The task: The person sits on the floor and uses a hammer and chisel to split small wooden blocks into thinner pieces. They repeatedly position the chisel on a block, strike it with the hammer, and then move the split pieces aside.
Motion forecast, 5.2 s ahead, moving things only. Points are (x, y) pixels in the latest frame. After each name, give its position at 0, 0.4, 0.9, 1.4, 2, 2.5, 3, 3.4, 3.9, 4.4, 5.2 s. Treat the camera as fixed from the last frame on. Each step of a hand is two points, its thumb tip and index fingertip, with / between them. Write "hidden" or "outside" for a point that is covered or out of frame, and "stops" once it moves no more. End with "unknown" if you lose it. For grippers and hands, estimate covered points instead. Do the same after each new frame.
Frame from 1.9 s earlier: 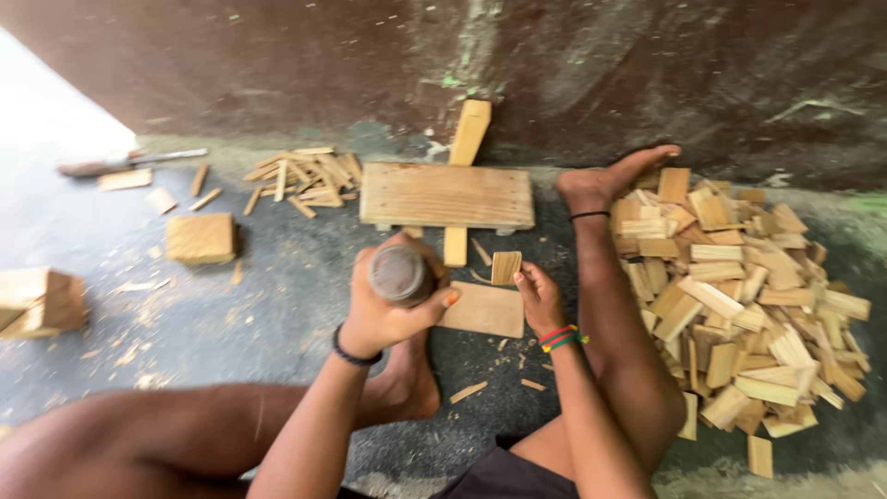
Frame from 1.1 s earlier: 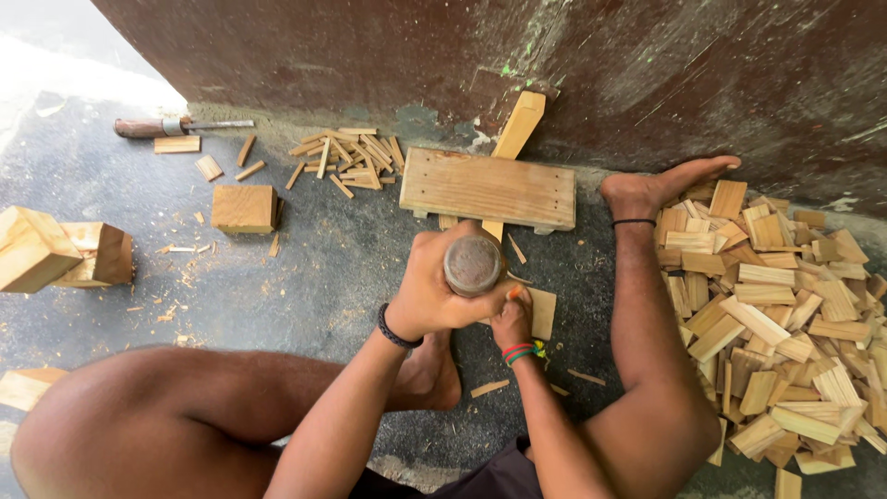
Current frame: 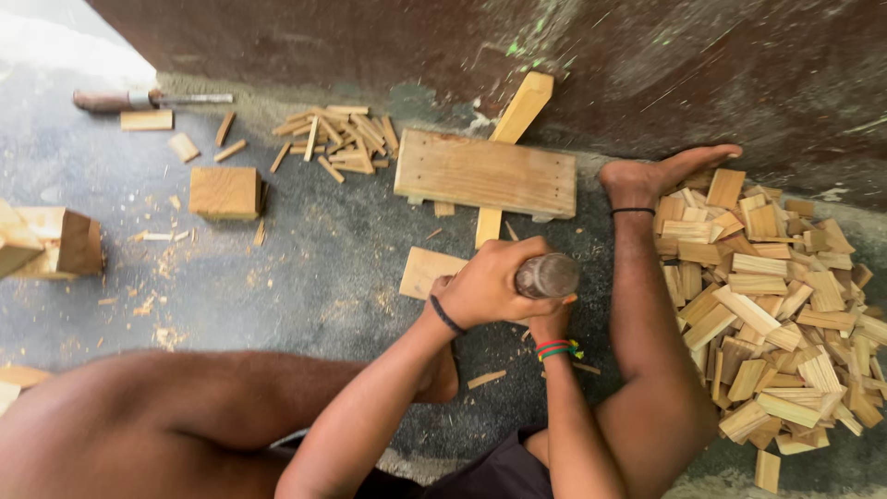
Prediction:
wide chisel with round wooden handle: (538, 279) (523, 222) (504, 243) (509, 204) (520, 231) (529, 255) (512, 259) (499, 262) (529, 273) (533, 277) (537, 271)
left hand: (562, 305)/(550, 270) (547, 253)/(549, 230) (538, 264)/(526, 238) (542, 221)/(534, 194) (554, 273)/(556, 241) (548, 283)/(546, 243) (532, 309)/(534, 275) (529, 287)/(516, 262) (546, 300)/(542, 261) (547, 300)/(545, 263) (552, 297)/(553, 258)
right hand: (532, 289)/(536, 286) (538, 277)/(536, 278) (588, 246)/(578, 242) (693, 174)/(665, 157) (466, 176)/(477, 199) (537, 51)/(560, 69) (452, 240)/(477, 234) (558, 227)/(539, 221) (477, 284)/(489, 261) (478, 290)/(486, 265) (541, 287)/(544, 293)

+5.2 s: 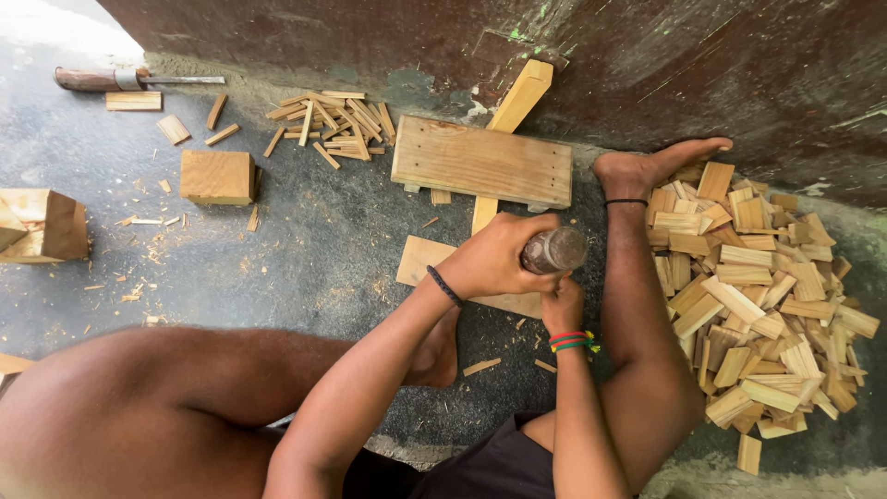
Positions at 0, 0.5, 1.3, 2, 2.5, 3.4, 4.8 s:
wide chisel with round wooden handle: (546, 254) (530, 235) (524, 254) (526, 254) (533, 267) (522, 245) (554, 220)
left hand: (561, 280)/(562, 241) (548, 263)/(553, 227) (539, 279)/(542, 245) (540, 278)/(539, 243) (547, 288)/(549, 249) (546, 263)/(536, 239) (582, 251)/(577, 210)
right hand: (543, 276)/(545, 282) (768, 107)/(719, 121) (597, 225)/(582, 223) (466, 267)/(474, 249) (475, 273)/(481, 253) (541, 246)/(534, 241) (760, 49)/(799, 32)

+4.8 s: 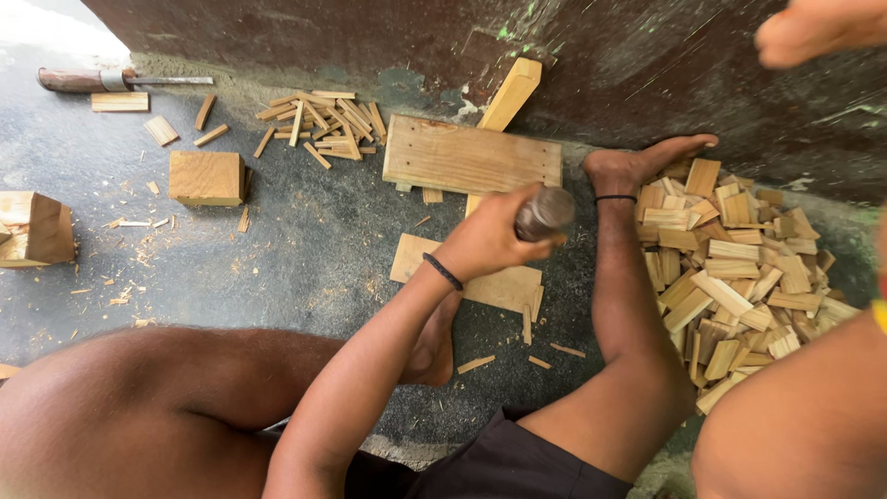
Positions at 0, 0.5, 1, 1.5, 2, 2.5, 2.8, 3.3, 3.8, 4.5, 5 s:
wide chisel with round wooden handle: (536, 219) (532, 289) (532, 251) (542, 257) (546, 252) (520, 261) (501, 253) (499, 258) (538, 256) (502, 243) (431, 204)
left hand: (564, 248)/(558, 209) (540, 299)/(550, 261) (550, 274)/(544, 241) (552, 281)/(554, 237) (554, 277)/(555, 240) (532, 280)/(537, 249) (518, 276)/(518, 239) (524, 276)/(522, 251) (544, 279)/(542, 248) (522, 265)/(513, 233) (470, 192)/(455, 189)
right hand: (721, 52)/(756, 35) (494, 191)/(517, 221) (673, 160)/(612, 166) (658, 159)/(637, 164) (672, 131)/(632, 149) (491, 179)/(498, 209) (452, 177)/(492, 208) (460, 167)/(463, 199) (616, 172)/(542, 167) (586, 194)/(549, 189) (455, 268)/(451, 256)

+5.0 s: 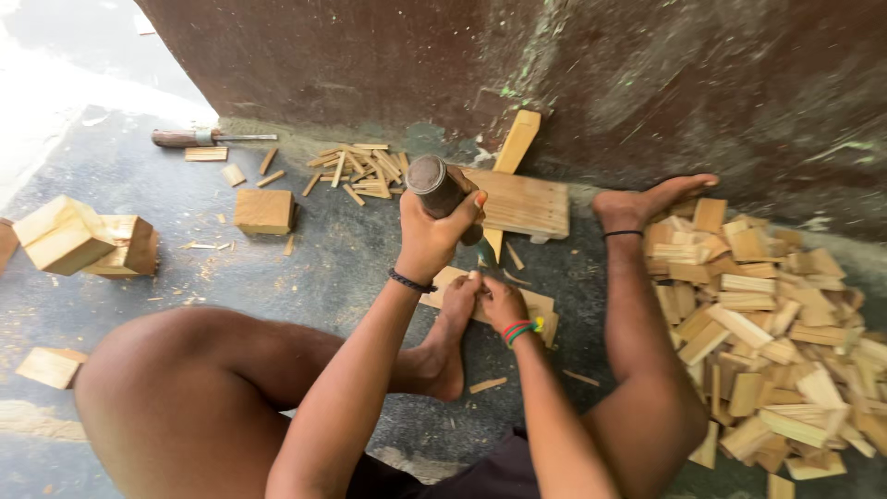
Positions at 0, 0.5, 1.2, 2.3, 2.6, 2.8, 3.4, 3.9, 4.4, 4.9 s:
wide chisel with round wooden handle: (452, 208) (477, 207) (355, 167) (396, 188) (381, 180) (380, 181) (471, 203) (471, 207) (445, 201) (334, 193)
thin split wood strip: hidden hidden hidden (527, 291) (464, 199) hidden hidden hidden hidden hidden
thin split wood strip: hidden hidden (538, 314) (538, 314) (538, 314) (538, 314) (554, 332) hidden hidden hidden
left hand: (483, 198)/(471, 196) (519, 219)/(502, 219) (385, 153)/(368, 148) (426, 180)/(409, 184) (408, 169)/(390, 173) (410, 172)/(394, 175) (503, 204)/(484, 201) (501, 207)/(483, 201) (476, 200)/(458, 193) (367, 185)/(354, 196)
right hand: (485, 292)/(483, 281) (512, 316)/(511, 314) (568, 158)/(564, 159) (538, 301)/(537, 301) (487, 203)/(485, 201) (559, 149)/(551, 148) (551, 326)/(568, 330) (538, 347)/(552, 348) (534, 329)/(544, 337) (486, 192)/(492, 201)

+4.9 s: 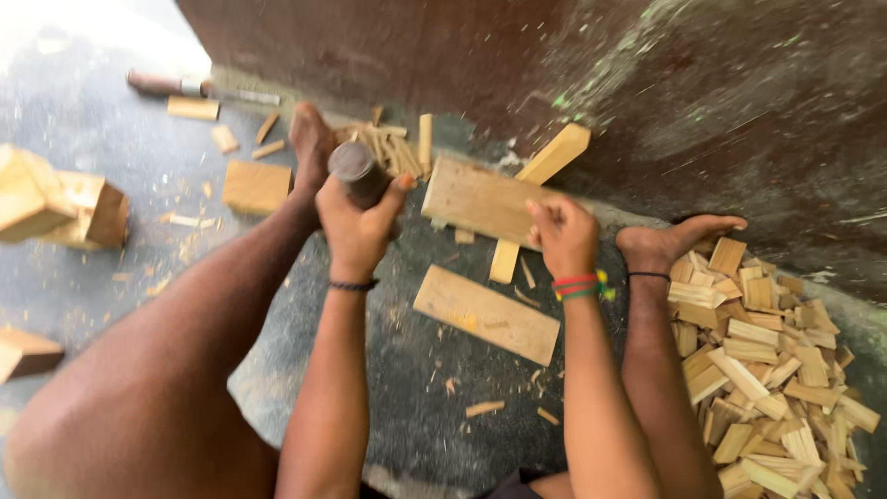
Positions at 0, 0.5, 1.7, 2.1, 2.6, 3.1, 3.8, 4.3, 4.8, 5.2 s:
wide chisel with round wooden handle: (363, 183) (350, 191) (521, 278) (593, 372) (588, 317) (589, 312) (633, 317) (627, 300) (633, 302) (633, 319)
thin flat wooden piece: hidden hidden (542, 293) (544, 304) (524, 307) hidden hidden hidden hidden hidden
left hand: (406, 180)/(387, 190) (377, 177)/(365, 177) (574, 312)/(553, 292) (662, 418)/(635, 374) (642, 356)/(620, 326) (624, 339)/(597, 315) (644, 344)/(639, 304) (647, 332)/(635, 294) (641, 329)/(642, 287) (639, 347)/(643, 302)
right hand: (532, 202)/(535, 214) (506, 191)/(512, 200) (558, 299)/(546, 293) (549, 309)/(546, 297) (522, 314)/(524, 302) (508, 323)/(513, 321) (572, 324)/(591, 314) (582, 330)/(582, 337) (598, 319)/(601, 316) (691, 237)/(683, 242)

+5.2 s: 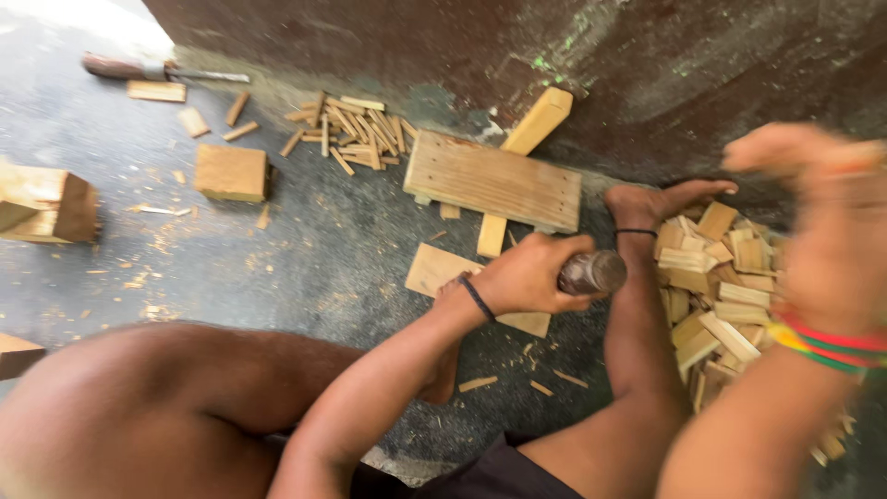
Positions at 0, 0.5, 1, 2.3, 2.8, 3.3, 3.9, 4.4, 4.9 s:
wide chisel with round wooden handle: (582, 274) (559, 282) (582, 281) (575, 263) (565, 276) (557, 288) (550, 282) (532, 285) (476, 235)
left hand: (589, 301)/(591, 256) (563, 302)/(568, 270) (584, 307)/(592, 265) (581, 294)/(584, 261) (571, 306)/(584, 259) (568, 319)/(575, 292) (558, 317)/(566, 279) (540, 315)/(542, 286) (507, 250)/(500, 237)
right hand: (634, 185)/(627, 191) (561, 192)/(558, 211) (656, 210)/(629, 213) (733, 205)/(708, 191) (528, 214)/(544, 238) (604, 221)/(567, 212) (727, 221)/(658, 213) (548, 243)/(524, 248) (497, 283)/(500, 269)

